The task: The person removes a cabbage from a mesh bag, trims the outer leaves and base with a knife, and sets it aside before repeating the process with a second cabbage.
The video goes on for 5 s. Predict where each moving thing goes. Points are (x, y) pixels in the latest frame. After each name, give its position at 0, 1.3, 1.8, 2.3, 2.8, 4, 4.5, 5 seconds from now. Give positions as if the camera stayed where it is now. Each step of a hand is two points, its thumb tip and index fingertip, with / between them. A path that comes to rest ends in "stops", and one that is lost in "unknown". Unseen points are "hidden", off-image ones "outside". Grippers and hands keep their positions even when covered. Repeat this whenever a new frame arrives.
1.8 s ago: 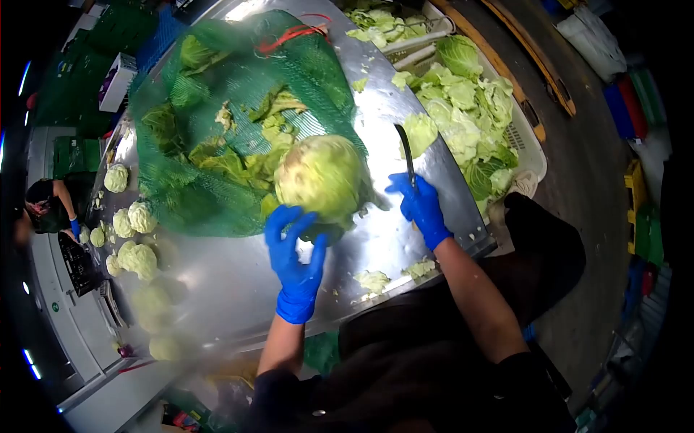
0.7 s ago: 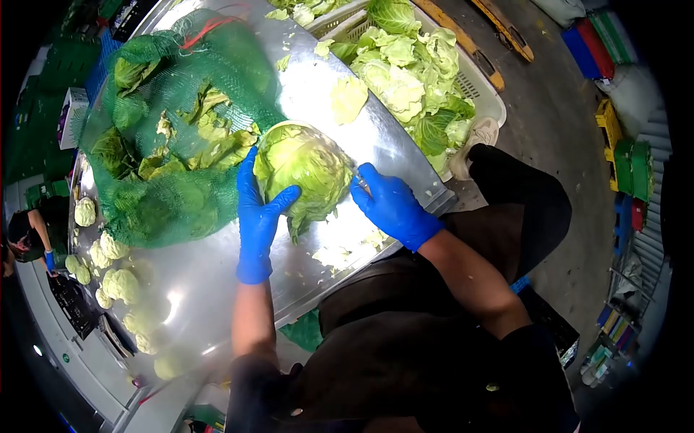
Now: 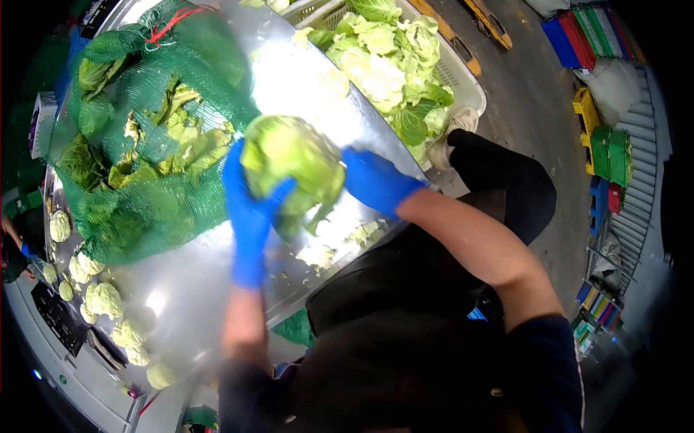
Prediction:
large pale green cabbage: (293, 168) (289, 215) (317, 231) (307, 217) (304, 227) (305, 226) (305, 198) (316, 204)
bunch of outer cabbage leaves: hidden (361, 83) (390, 56) stops
left hand: (291, 178)/(242, 142) (274, 246)/(241, 214) (303, 244)/(244, 208) (342, 232)/(254, 207) (331, 254)/(252, 216) (333, 252)/(256, 209) (331, 221)/(254, 186) (340, 226)/(269, 193)
right hand: (342, 177)/(344, 167) (387, 120)/(389, 117) (337, 209)/(337, 175) (335, 215)/(346, 166) (333, 149)/(346, 141) (348, 159)/(361, 147) (321, 189)/(328, 150) (330, 152)/(348, 129)

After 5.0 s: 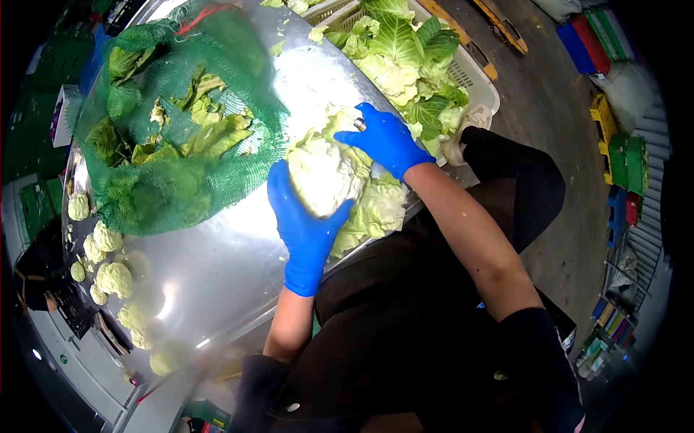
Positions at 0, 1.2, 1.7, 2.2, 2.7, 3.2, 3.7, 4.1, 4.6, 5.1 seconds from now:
large pale green cabbage: (324, 176) (306, 185) (314, 185) (313, 173) (321, 179) (325, 178) (321, 214) (328, 197) (326, 210) (316, 214)
curved knife: hidden hidden (337, 151) (313, 163) (319, 129) (317, 138) (329, 165) (339, 189) (298, 151) (330, 177)
left hand: (348, 200)/(281, 163) (327, 211)/(260, 161) (336, 206)/(276, 176) (347, 182)/(279, 155) (348, 202)/(276, 168) (355, 202)/(285, 169) (343, 243)/(277, 207) (339, 209)/(285, 175) (341, 229)/(278, 188) (327, 225)/(278, 207)
right hand: (341, 132)/(359, 115) (341, 130)/(353, 120) (324, 167)/(327, 137) (331, 175)/(347, 137) (330, 146)/(346, 114) (332, 150)/(359, 145) (346, 127)/(366, 120) (370, 196)/(398, 184) (310, 158)/(310, 145) (330, 198)/(322, 173)

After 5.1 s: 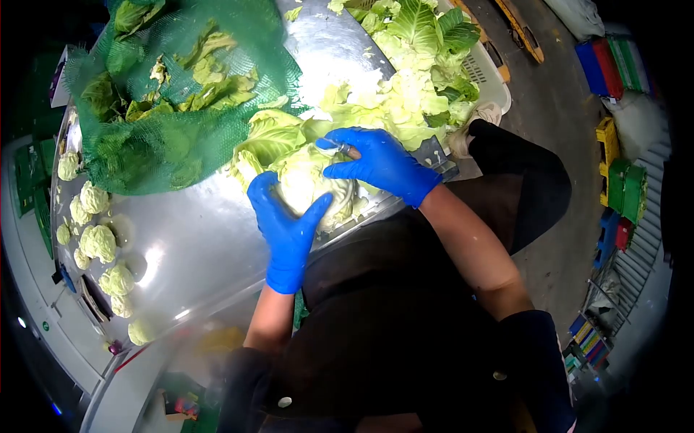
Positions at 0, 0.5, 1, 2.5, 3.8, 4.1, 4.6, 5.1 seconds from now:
large pale green cabbage: (314, 186) (317, 190) (315, 195) (323, 183) (308, 151) (312, 125) (308, 110) (328, 141)
curved knife: (334, 148) (330, 112) (297, 159) (281, 138) hidden (328, 78) (313, 116) (338, 58)
left hand: (326, 198)/(274, 174) (328, 201)/(273, 164) (322, 208)/(267, 162) (348, 195)/(272, 158) (297, 190)/(274, 175) (339, 154)/(270, 102) (338, 131)/(268, 91) (348, 173)/(286, 120)
right hand: (332, 170)/(325, 143) (349, 130)/(350, 120) (330, 185)/(312, 153) (300, 155)/(309, 142) (324, 159)/(319, 109) (331, 119)/(346, 80) (342, 132)/(341, 91) (338, 93)/(345, 69)

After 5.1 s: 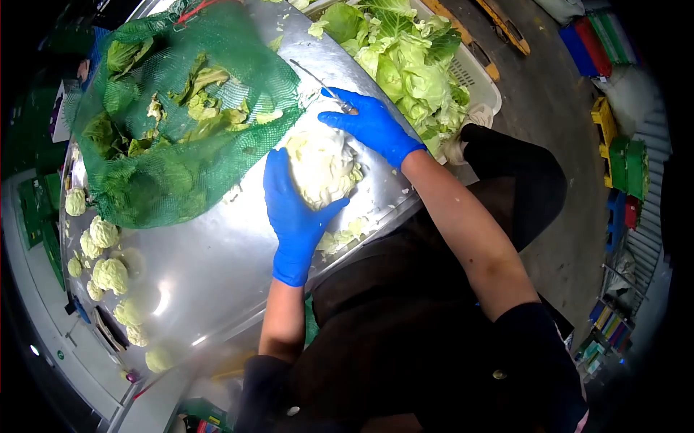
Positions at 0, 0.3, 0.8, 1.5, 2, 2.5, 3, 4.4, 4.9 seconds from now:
large pale green cabbage: (320, 168) (302, 163) (287, 182) (302, 194) (286, 191) (281, 204) (301, 211) (309, 143) (311, 192)
curved knife: (321, 86) (281, 125) (317, 111) (360, 98) (342, 125) (323, 156) (303, 190) (297, 134) (372, 85)
left hand: (342, 196)/(278, 152) (328, 188)/(264, 149) (302, 201)/(248, 173) (319, 215)/(268, 173) (309, 205)/(253, 176) (275, 202)/(261, 182) (279, 215)/(317, 209) (350, 168)/(288, 126) (328, 223)/(283, 165)
right hand: (324, 120)/(330, 95) (305, 147)/(298, 107) (297, 163)/(294, 110) (352, 109)/(358, 117) (294, 155)/(303, 144) (321, 151)/(322, 116) (320, 220)/(303, 173) (336, 147)/(331, 117) (361, 102)/(366, 101)

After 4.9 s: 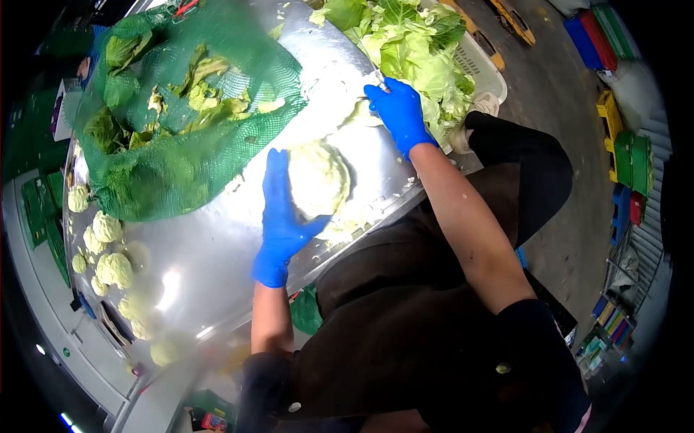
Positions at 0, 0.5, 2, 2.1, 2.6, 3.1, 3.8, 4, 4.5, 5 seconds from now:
large pale green cabbage: (314, 180) (314, 163) (321, 176) (320, 176) (284, 187) (300, 186) (288, 173) (287, 170) (297, 168) (300, 171)
curved knife: (375, 71) (344, 182) (328, 129) (325, 124) (373, 58) (343, 87) (296, 138) (282, 155) (368, 132) (360, 107)
left hand: (332, 212)/(285, 153) (336, 183)/(280, 140) (343, 201)/(297, 148) (347, 192)/(294, 144) (266, 198)/(255, 168) (272, 191)/(269, 168) (266, 173)/(267, 156) (286, 173)/(263, 156) (257, 169)/(277, 148) (257, 171)/(284, 148)
right hand: (364, 89)/(369, 88) (382, 195)/(367, 189) (316, 142)/(325, 128) (317, 137)/(326, 131) (368, 80)/(381, 62) (352, 125)/(359, 123) (320, 166)/(327, 146) (315, 175)/(314, 156) (340, 147)/(338, 115) (348, 160)/(347, 150)

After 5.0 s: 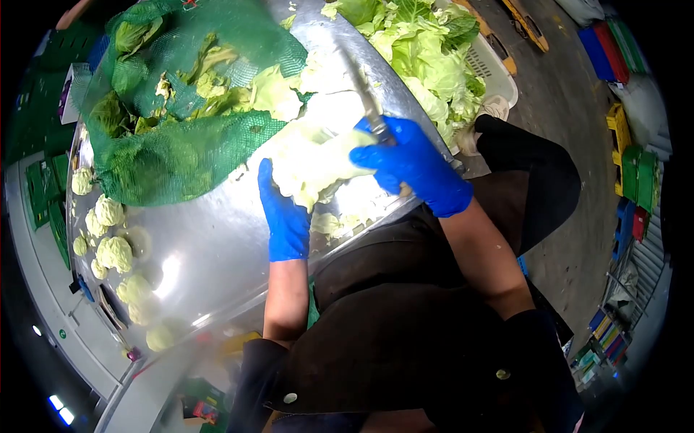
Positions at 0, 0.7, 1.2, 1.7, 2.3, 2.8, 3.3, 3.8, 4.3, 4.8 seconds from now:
large pale green cabbage: (304, 162) (210, 242) (88, 216) (88, 216) (88, 216) hidden hidden hidden hidden hidden
curved knife: (367, 100) hidden hidden (378, 51) (374, 56) (367, 57) (361, 58) (375, 97) (347, 145) (335, 140)
green mesh bag: (190, 101) (190, 101) (190, 101) (176, 90) (168, 108) (176, 91) stops
small green cabbage: hidden hidden hidden hidden (110, 165) (138, 159) (190, 150) (296, 143) (312, 138) (304, 142)
left hand: (261, 161)/(289, 139) (213, 234)/(210, 209) (100, 234)/(97, 217) (167, 109)/(166, 127) (133, 202)/(130, 207) (126, 175)/(141, 167) (162, 137)/(151, 138) (311, 175)/(262, 123) (321, 174)/(284, 117) (316, 173)/(271, 124)
right hand: (351, 153)/(351, 143) (336, 123)/(328, 125) (354, 75)/(354, 68) (368, 78)/(363, 72) (365, 82)/(360, 80) (366, 81)/(362, 82) (363, 90)/(358, 87) (369, 108)/(368, 96) (352, 164)/(358, 153) (345, 158)/(346, 144)

